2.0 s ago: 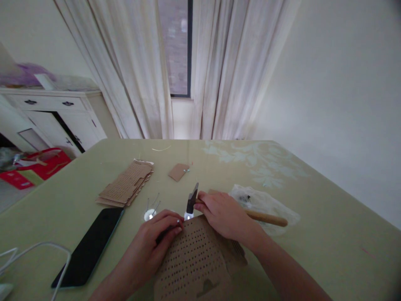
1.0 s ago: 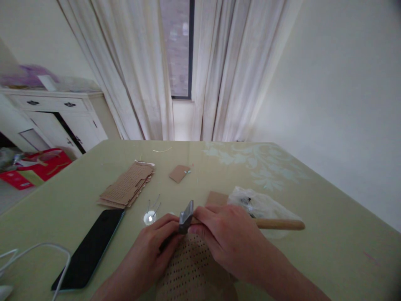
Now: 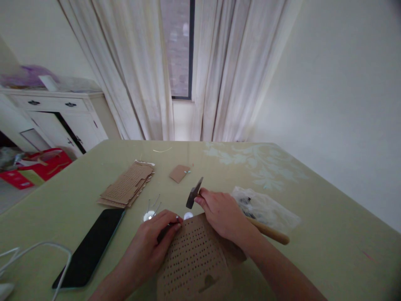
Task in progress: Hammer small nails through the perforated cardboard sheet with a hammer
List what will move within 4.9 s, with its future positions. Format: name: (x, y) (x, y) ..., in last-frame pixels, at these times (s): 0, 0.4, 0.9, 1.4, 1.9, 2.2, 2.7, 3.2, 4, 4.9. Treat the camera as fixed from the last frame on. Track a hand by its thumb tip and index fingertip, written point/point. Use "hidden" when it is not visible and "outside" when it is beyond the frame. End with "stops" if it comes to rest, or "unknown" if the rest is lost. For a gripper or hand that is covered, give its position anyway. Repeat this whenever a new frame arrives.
wooden-handled hammer: (227, 210) (226, 209) (226, 210) (227, 202) (227, 222) (231, 212) (234, 211) (239, 203) (236, 208) (236, 210)
perforated cardboard sheet: (195, 259) (196, 258) (196, 258) (196, 256) (195, 262) (196, 260) (202, 260) (208, 256) (204, 258) (203, 262)
small nail: (178, 221) (179, 221) (180, 222) (182, 222) (182, 222) (182, 222) (184, 225) (185, 225) (173, 231) (171, 222)
left hand: (179, 223)/(182, 229) (179, 223)/(184, 229) (179, 225)/(185, 232) (180, 227)/(186, 233) (181, 227)/(186, 235) (181, 228)/(187, 233) (184, 229)/(190, 235) (186, 230)/(190, 237) (178, 233)/(184, 232) (170, 222)/(178, 220)
right hand: (197, 197)/(198, 201) (197, 196)/(197, 198) (197, 198)/(199, 202) (199, 195)/(196, 198) (193, 215)/(196, 220) (202, 202)/(198, 205) (207, 197)/(205, 199) (222, 210)/(226, 209) (222, 221)/(226, 215) (222, 220)/(226, 218)

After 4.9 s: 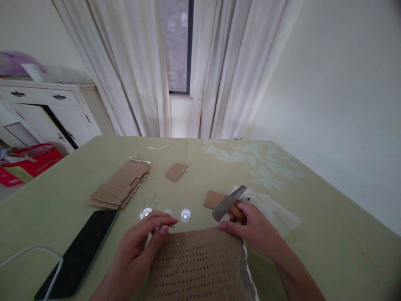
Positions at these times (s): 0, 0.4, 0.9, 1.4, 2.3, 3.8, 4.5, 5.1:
wooden-handled hammer: (236, 211) (236, 212) (235, 211) (238, 207) (232, 228) (254, 217) (252, 221) (245, 223)
small nail: (167, 227) (175, 234) (177, 235) (182, 239) hidden (182, 241) stops
small nail: hidden hidden hidden hidden hidden (154, 210) (183, 231) (183, 229)
left hand: (166, 226)/(174, 223) (177, 235)/(182, 240) (178, 235)/(181, 241) (181, 240)/(187, 244) (181, 240)/(187, 247) (152, 211)/(154, 214) (182, 227)/(185, 231) (181, 230)/(185, 234)
right hand: (221, 222)/(225, 219) (221, 222)/(224, 218) (221, 223)/(224, 218) (227, 208)/(225, 212) (194, 230)/(194, 232) (214, 217)/(216, 224) (208, 228)/(214, 232) (204, 233)/(209, 235)

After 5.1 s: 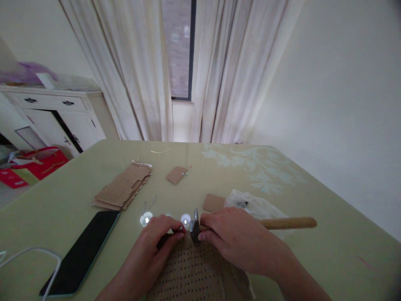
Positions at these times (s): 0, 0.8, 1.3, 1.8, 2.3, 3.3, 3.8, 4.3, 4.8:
wooden-handled hammer: (241, 225) (238, 221) (237, 229) (237, 225) (234, 232) (243, 230) stops
small nail: (182, 230) (183, 234) (184, 236) (185, 237) (185, 239) (185, 242) (185, 242) hidden hidden
small nail: (145, 207) (145, 207) (145, 207) (145, 207) (145, 207) (145, 208) (171, 208) (189, 232) (189, 232)
left hand: (180, 232)/(183, 236) (182, 234)/(184, 240) (182, 236)/(185, 246) (185, 241)/(188, 245) (188, 252)/(191, 238) (141, 208)/(143, 213) (167, 209)/(169, 207) (185, 232)/(187, 234) (186, 233)/(188, 235)
right hand: (202, 234)/(207, 237) (200, 220)/(200, 224) (197, 230)/(199, 236) (197, 225)/(198, 232) (194, 239)/(196, 241) (202, 236)/(208, 242) stops

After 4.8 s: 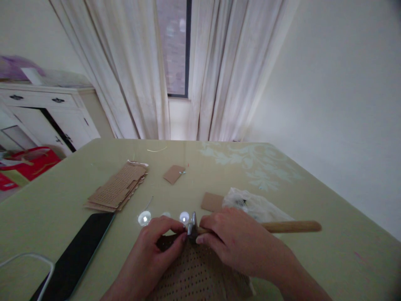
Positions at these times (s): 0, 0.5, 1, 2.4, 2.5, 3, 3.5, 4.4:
wooden-handled hammer: (241, 228) (242, 229) (242, 229) (238, 226) (237, 224) (235, 226) (241, 231) (250, 221)
small nail: (150, 201) (150, 201) (150, 201) (150, 201) (150, 201) (150, 201) (150, 201) (180, 223)
left hand: (184, 234)/(185, 235) (184, 234)/(187, 235) (184, 235)/(187, 236) (189, 244)/(191, 241) (191, 252)/(192, 233) (191, 249)/(192, 241) (181, 236)/(182, 226) (180, 217)/(180, 221)
right hand: (199, 236)/(209, 242) (200, 237)/(210, 241) (201, 236)/(210, 241) (197, 231)/(201, 236) (198, 230)/(201, 234) (195, 235)/(197, 238) (197, 238)/(207, 243) (208, 228)/(216, 233)

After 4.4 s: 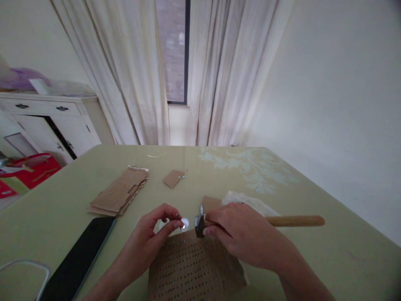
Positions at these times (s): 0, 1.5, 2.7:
wooden-handled hammer: (246, 222) (237, 225) (255, 219)
perforated cardboard sheet: (193, 268) (194, 270) (199, 260)
left hand: (179, 219)/(179, 223) (189, 239)/(192, 249) (190, 230)/(183, 237)
right hand: (206, 228)/(214, 234) (198, 232)/(201, 237) (231, 194)/(225, 191)

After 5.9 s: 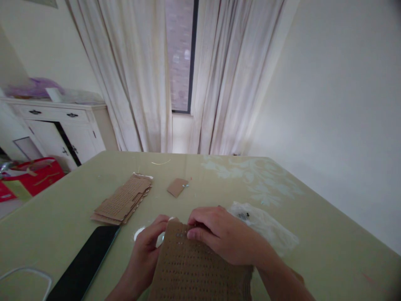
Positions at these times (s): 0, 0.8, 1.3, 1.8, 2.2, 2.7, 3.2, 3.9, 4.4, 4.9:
perforated cardboard sheet: (197, 268) (202, 273) (202, 269) (201, 265) (210, 258) (206, 268) (199, 271) (198, 270) (197, 282) (198, 268)
left hand: (182, 239)/(181, 241) (179, 241)/(176, 256) (173, 243)/(181, 235) (148, 254)/(152, 245) (154, 220)/(153, 224) (172, 237)/(178, 225) (180, 244)/(176, 260) (157, 230)/(168, 217) (171, 279)/(182, 273) (142, 222)/(143, 222)
right hand: (188, 235)/(188, 237) (185, 255)/(196, 250) (188, 239)/(197, 241) (192, 234)/(202, 237) (200, 223)/(207, 229) (195, 238)/(200, 240) (194, 253)/(194, 245) (193, 241)/(199, 240) (194, 262)/(198, 260) (199, 243)/(204, 244)

